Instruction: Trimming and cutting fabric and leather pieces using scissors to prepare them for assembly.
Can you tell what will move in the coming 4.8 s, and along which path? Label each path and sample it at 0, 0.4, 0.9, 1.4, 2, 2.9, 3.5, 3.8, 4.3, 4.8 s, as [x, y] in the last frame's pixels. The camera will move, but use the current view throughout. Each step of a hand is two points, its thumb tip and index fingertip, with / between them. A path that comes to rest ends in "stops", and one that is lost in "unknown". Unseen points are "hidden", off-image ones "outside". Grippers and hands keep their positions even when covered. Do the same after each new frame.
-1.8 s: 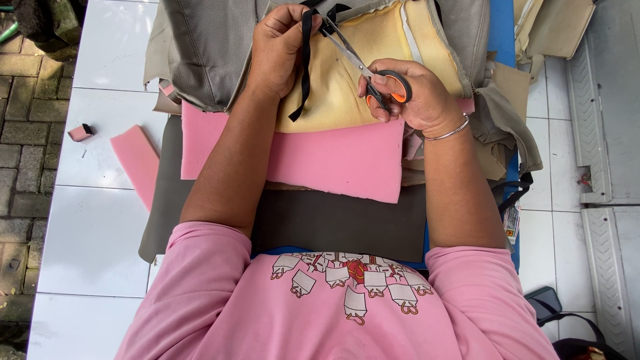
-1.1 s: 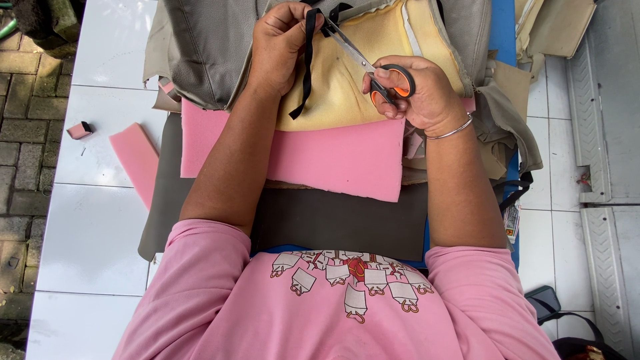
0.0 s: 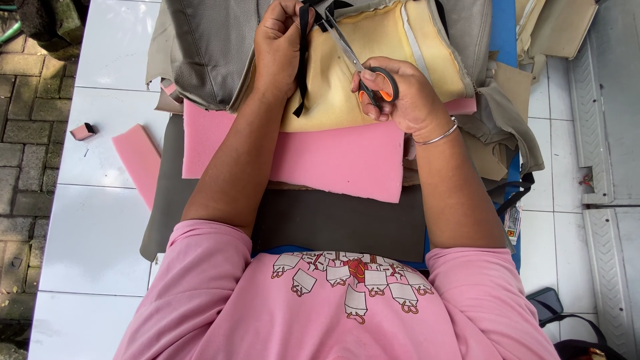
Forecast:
black and orange scissors: [361, 68] [366, 70] [365, 67] [353, 64] [373, 73] [362, 71] [350, 76] [354, 71] [348, 74] [364, 56]
right hand: [362, 72]/[361, 89] [371, 72]/[369, 91] [374, 66]/[367, 83] [351, 74]/[349, 79] [379, 83]/[372, 92] [367, 73]/[369, 89] [350, 85]/[349, 93] [360, 76]/[356, 78] [349, 83]/[346, 90] [365, 69]/[359, 75]

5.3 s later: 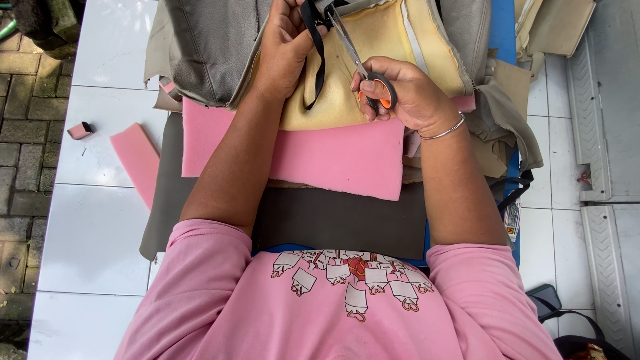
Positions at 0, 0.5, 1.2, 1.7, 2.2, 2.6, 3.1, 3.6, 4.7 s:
black and orange scissors: [362, 70] [366, 69] [375, 54] [395, 52] [375, 49] [386, 42] [406, 28] [382, 37] [394, 33]
grey seat cover with yellow foam lining and black straps: [330, 54] [329, 55] [331, 54] [337, 55] [328, 55] [336, 58] [352, 75] [355, 74] [354, 70]
left hand: [324, 28]/[309, 7] [320, 28]/[308, 4] [320, 25]/[306, 6] [311, 10]/[311, 10] outside [323, 29]/[326, 12] [334, 56]/[330, 25] [339, 56]/[340, 44] [341, 50]/[348, 33]
right hand: [361, 84]/[357, 89] [368, 77]/[362, 88] [359, 61]/[364, 62] [384, 73]/[399, 51] [375, 72]/[377, 51] [374, 64]/[391, 47] [383, 38]/[403, 16] [380, 43]/[388, 23] [380, 48]/[398, 22]

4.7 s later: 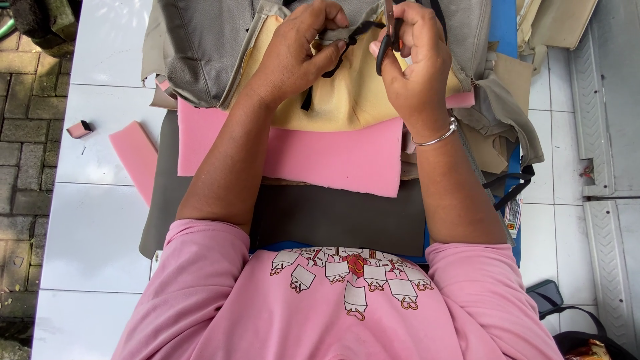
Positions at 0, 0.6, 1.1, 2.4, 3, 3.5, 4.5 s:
black and orange scissors: [390, 27] [381, 25] [365, 39] [341, 64] [339, 71] [344, 61] [382, 40]
grey seat cover with yellow foam lining and black straps: [350, 66] [343, 63] [337, 76] [325, 84] [324, 96] [323, 90] [340, 63]
left hand: [337, 45]/[344, 27] [326, 40]/[348, 28] [324, 43]/[345, 44] [324, 45]/[332, 20] [332, 50]/[333, 36] [344, 44]/[345, 31] [358, 30]/[350, 5]
right hand: [376, 43]/[394, 16] [366, 42]/[383, 16] [355, 52]/[368, 29] [359, 77]/[347, 49] [344, 77]/[342, 56] [336, 74]/[348, 51] [364, 49]/[371, 38]

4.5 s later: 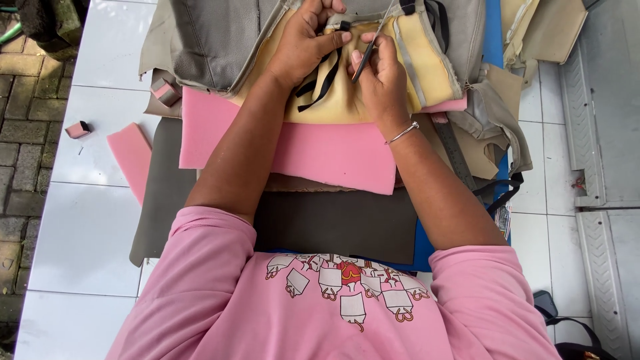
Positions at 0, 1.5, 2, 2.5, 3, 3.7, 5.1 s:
black and orange scissors: [372, 44] [358, 81] [387, 63] [369, 81] [374, 73] [385, 74] [398, 92]
grey seat cover with yellow foam lining and black straps: [332, 66] [324, 65] [327, 65] [327, 69] [328, 65] [340, 70] [349, 80]
left hand: [350, 34]/[342, 11] [330, 34]/[328, 17] [323, 29]/[335, 23] [325, 31]/[315, 43] [321, 20]/[312, 36] [331, 19]/[336, 26] [342, 73]/[342, 52]
right hand: [355, 53]/[362, 42] [357, 91]/[347, 94] [395, 63]/[372, 74] [358, 102]/[357, 77] [360, 85]/[360, 73] [377, 92]/[376, 69] [396, 100]/[390, 95]

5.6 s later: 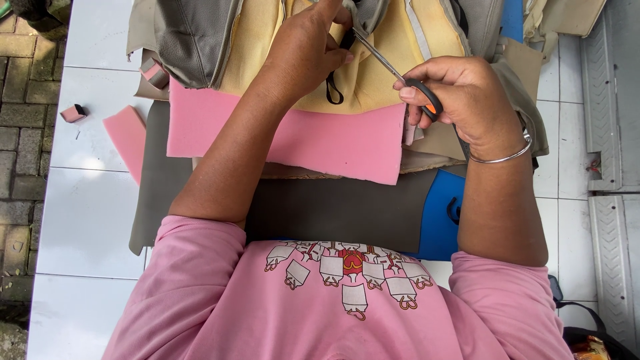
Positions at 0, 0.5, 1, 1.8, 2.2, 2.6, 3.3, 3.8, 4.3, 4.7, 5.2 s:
black and orange scissors: [403, 80] [399, 71] [424, 66] [411, 76] [410, 78] [398, 77] [400, 74] [381, 64] [393, 60] [389, 60] [385, 66]
grey seat cover with yellow foam lining and black straps: [355, 66] [352, 68] [352, 72] [352, 74] [353, 74] [353, 74] [352, 68] [344, 52] [341, 52] [334, 52] [336, 52]
left hand: [344, 59]/[344, 29] [352, 41]/[331, 16] [352, 54]/[357, 29] [358, 57]/[353, 34] [359, 59]/[355, 36] [358, 56]/[356, 37] [349, 47]/[350, 36] [336, 32]/[331, 42] [335, 25]/[324, 38] stops
right hand: [400, 90]/[396, 90] [399, 83]/[392, 76] [430, 81]/[413, 75] [410, 87]/[402, 81] [405, 90]/[403, 89] [396, 88]/[393, 88] [400, 88]/[393, 76] [391, 71]/[384, 72] [412, 58]/[384, 72] [402, 67]/[391, 63] [401, 68]/[379, 77]

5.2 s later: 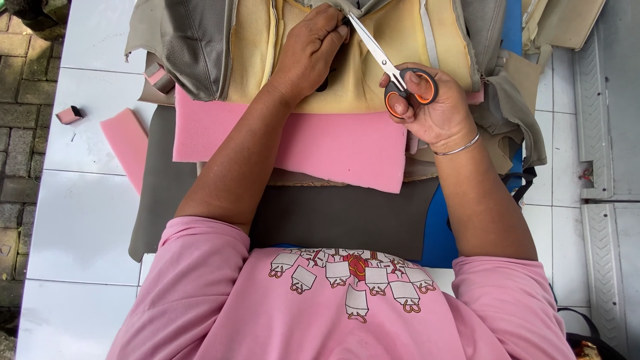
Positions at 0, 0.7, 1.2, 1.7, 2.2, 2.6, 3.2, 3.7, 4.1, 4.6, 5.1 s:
black and orange scissors: [393, 73] [404, 57] [426, 25] [415, 54] [402, 32] [409, 35] [397, 36] [396, 37] [390, 40] [381, 52] [392, 48]
left hand: [342, 27]/[335, 40] [340, 26]/[339, 42] [334, 25]/[335, 36] [344, 36]/[347, 41] [335, 33]/outside [334, 19]/outside [335, 15]/outside [361, 22]/[331, 15] [344, 22]/[330, 29] outside/[310, 11] outside/[333, 12]
right hand: [409, 75]/[386, 83] [406, 71]/[397, 59] [443, 38]/[410, 36] [415, 68]/[407, 64] [404, 39]/[393, 40] [417, 43]/[407, 38] [402, 41]/[389, 46] [399, 42]/[390, 46] [388, 45]/[381, 50] [374, 67]/[378, 58] [390, 58]/[382, 54]

